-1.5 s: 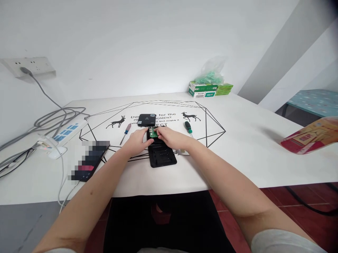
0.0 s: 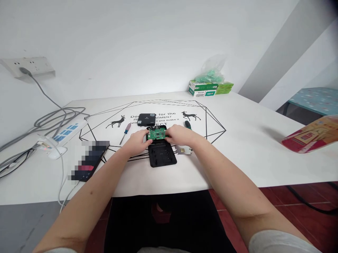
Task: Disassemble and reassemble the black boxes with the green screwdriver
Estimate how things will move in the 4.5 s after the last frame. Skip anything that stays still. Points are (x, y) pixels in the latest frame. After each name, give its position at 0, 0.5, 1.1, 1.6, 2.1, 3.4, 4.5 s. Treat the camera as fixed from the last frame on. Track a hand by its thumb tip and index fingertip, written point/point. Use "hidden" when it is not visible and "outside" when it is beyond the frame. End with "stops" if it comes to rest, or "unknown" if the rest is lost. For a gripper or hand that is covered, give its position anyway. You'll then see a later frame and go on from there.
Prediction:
silver metal plate: (183, 150) (183, 150) (183, 150) (183, 150) (177, 147) (162, 154) (162, 154)
green and black screwdriver: (188, 125) (188, 125) (188, 125) (188, 125) (188, 125) (188, 125) (166, 115)
left hand: (151, 139)/(151, 133) (151, 139)/(150, 133) (151, 140)/(151, 135) (155, 159)/(153, 145) (157, 164)/(152, 153) (152, 144)/(152, 140) (148, 129)/(147, 131)
right hand: (168, 138)/(170, 142) (167, 137)/(166, 138) (167, 138)/(166, 140) (184, 159)/(182, 150) (182, 156)/(175, 144) (158, 151)/(160, 146) (168, 111)/(172, 113)

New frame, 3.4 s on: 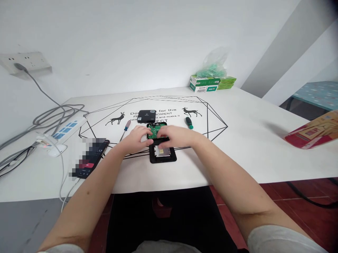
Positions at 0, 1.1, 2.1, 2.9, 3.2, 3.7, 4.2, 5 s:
green and black screwdriver: (190, 124) (167, 111) (167, 112) (170, 110) (160, 117) (153, 126) (155, 126) (157, 127)
left hand: (152, 141)/(153, 137) (148, 126)/(147, 128) (148, 127)/(146, 127) (155, 132)/(152, 130) (158, 144)/(158, 142) (153, 146)/(155, 147) (151, 144)/(154, 138) (155, 150)/(156, 137)
right hand: (158, 148)/(160, 143) (168, 107)/(172, 109) (166, 110)/(171, 108) (171, 109)/(174, 96) (159, 121)/(159, 104) (152, 130)/(149, 116) (157, 123)/(152, 116) (157, 125)/(156, 121)

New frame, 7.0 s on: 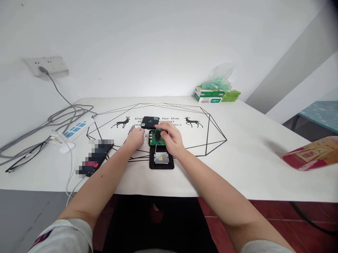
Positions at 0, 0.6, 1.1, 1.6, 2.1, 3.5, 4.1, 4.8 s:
green and black screwdriver: (158, 136) (159, 134) (159, 138) (159, 137) (160, 136) (176, 121) (175, 121) (158, 138)
left hand: (142, 135)/(144, 133) (144, 132)/(144, 135) (152, 136)/(152, 139) (153, 137)/(153, 140) (155, 138)/(153, 143) (159, 139)/(156, 142) (159, 139)/(157, 143) (156, 160)/(156, 162)
right hand: (162, 131)/(154, 130) (151, 133)/(157, 126) (155, 135)/(158, 131) (154, 137)/(157, 131) (155, 136)/(158, 130) (175, 121)/(183, 113) (174, 121)/(183, 113) (160, 139)/(156, 128)

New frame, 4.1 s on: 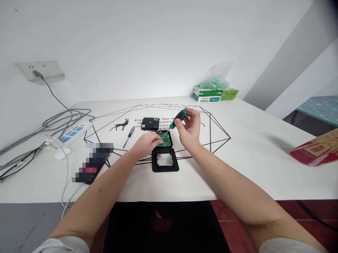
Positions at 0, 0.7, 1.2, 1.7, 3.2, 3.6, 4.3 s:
green and black screwdriver: (177, 119) (161, 138) (160, 142) (159, 145) (161, 142) stops
left hand: (160, 140)/(159, 144) (158, 163)/(159, 164) (157, 164)/(159, 167) (155, 163)/(160, 166) (143, 139)/(147, 137) (145, 136)/(146, 138) (146, 137)/(146, 140)
right hand: (177, 120)/(185, 110) (163, 139)/(158, 127) (162, 141)/(157, 131) (159, 146)/(155, 137) (161, 141)/(155, 133) (161, 140)/(161, 134) (167, 139)/(156, 135)

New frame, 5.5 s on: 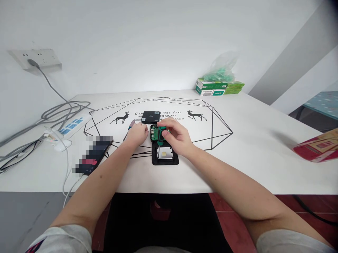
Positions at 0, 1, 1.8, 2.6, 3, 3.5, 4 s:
green and black screwdriver: (162, 136) (161, 138) (179, 114) (183, 113) (182, 113) (177, 124) (176, 129)
right hand: (163, 132)/(156, 127) (163, 135)/(161, 130) (174, 116)/(184, 105) (181, 113)/(193, 102) (180, 114)/(193, 104) (171, 124)/(179, 114) (168, 129)/(175, 123)

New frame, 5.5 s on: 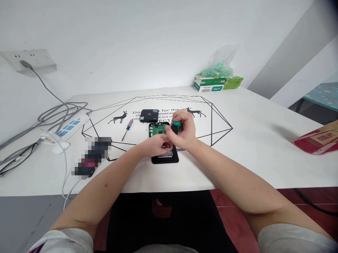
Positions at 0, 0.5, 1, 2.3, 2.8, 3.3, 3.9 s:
green and black screwdriver: (175, 129) (182, 124) (176, 127) (173, 130) (172, 129) stops
left hand: (167, 149)/(169, 150) (170, 151)/(171, 150) (170, 151)/(171, 152) (168, 149)/(172, 153) (159, 143)/(159, 132) (155, 144)/(153, 126) (154, 138)/(152, 127)
right hand: (167, 127)/(174, 123) (171, 121)/(184, 116) (167, 126)/(175, 121) (170, 124)/(173, 123) (173, 122)/(167, 122) (175, 121)/(171, 121) (169, 122)/(169, 122)

